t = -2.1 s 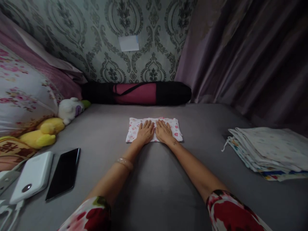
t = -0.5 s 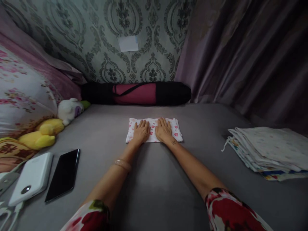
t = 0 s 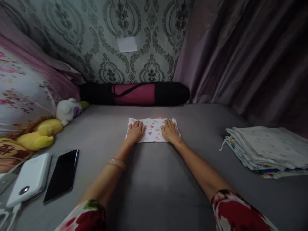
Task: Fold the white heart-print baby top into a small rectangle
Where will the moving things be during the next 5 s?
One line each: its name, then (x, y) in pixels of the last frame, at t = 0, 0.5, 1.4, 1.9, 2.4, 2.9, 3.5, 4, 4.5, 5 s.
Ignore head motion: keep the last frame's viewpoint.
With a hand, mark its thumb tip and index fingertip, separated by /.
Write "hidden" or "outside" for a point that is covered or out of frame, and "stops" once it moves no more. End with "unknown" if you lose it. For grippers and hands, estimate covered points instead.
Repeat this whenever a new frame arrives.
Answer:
white heart-print baby top: (153, 130) (153, 130) (153, 130) (153, 130) (153, 131) (153, 130) (156, 140) (160, 121) (158, 150) (156, 150)
left hand: (144, 127)/(142, 122) (139, 125)/(136, 121) (149, 127)/(148, 122) (146, 130)/(145, 125) (141, 124)/(143, 122) (141, 125)/(142, 123) (131, 134)/(133, 133) (134, 120)/(136, 115) (123, 163)/(138, 156) (144, 151)/(151, 143)
right hand: (163, 127)/(167, 120) (167, 125)/(170, 119) (161, 126)/(161, 120) (165, 128)/(166, 122) (168, 121)/(167, 120) (167, 122)/(165, 121) (186, 130)/(180, 127) (191, 124)/(184, 121) (194, 167)/(179, 164) (169, 152)/(163, 142)

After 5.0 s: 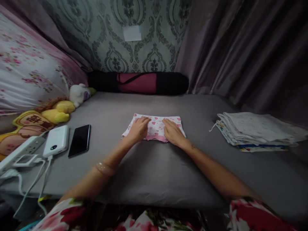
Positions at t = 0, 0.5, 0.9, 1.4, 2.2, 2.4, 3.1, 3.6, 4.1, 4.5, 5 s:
left hand: (145, 126)/(151, 121) (155, 125)/(155, 119) (155, 123)/(155, 118) (149, 122)/(148, 118) (138, 123)/(138, 118) (139, 121)/(138, 116) (135, 121)/(136, 117) (132, 120)/(134, 118) (134, 120)/(138, 114) (146, 123)/(146, 119) (134, 120)/(130, 118)
right hand: (166, 128)/(162, 121) (158, 125)/(159, 119) (158, 124)/(157, 118) (163, 124)/(164, 118) (172, 123)/(174, 118) (170, 123)/(172, 117) (155, 123)/(156, 118) (141, 124)/(143, 118) (138, 122)/(139, 116) (156, 124)/(156, 118) (185, 116)/(182, 119)

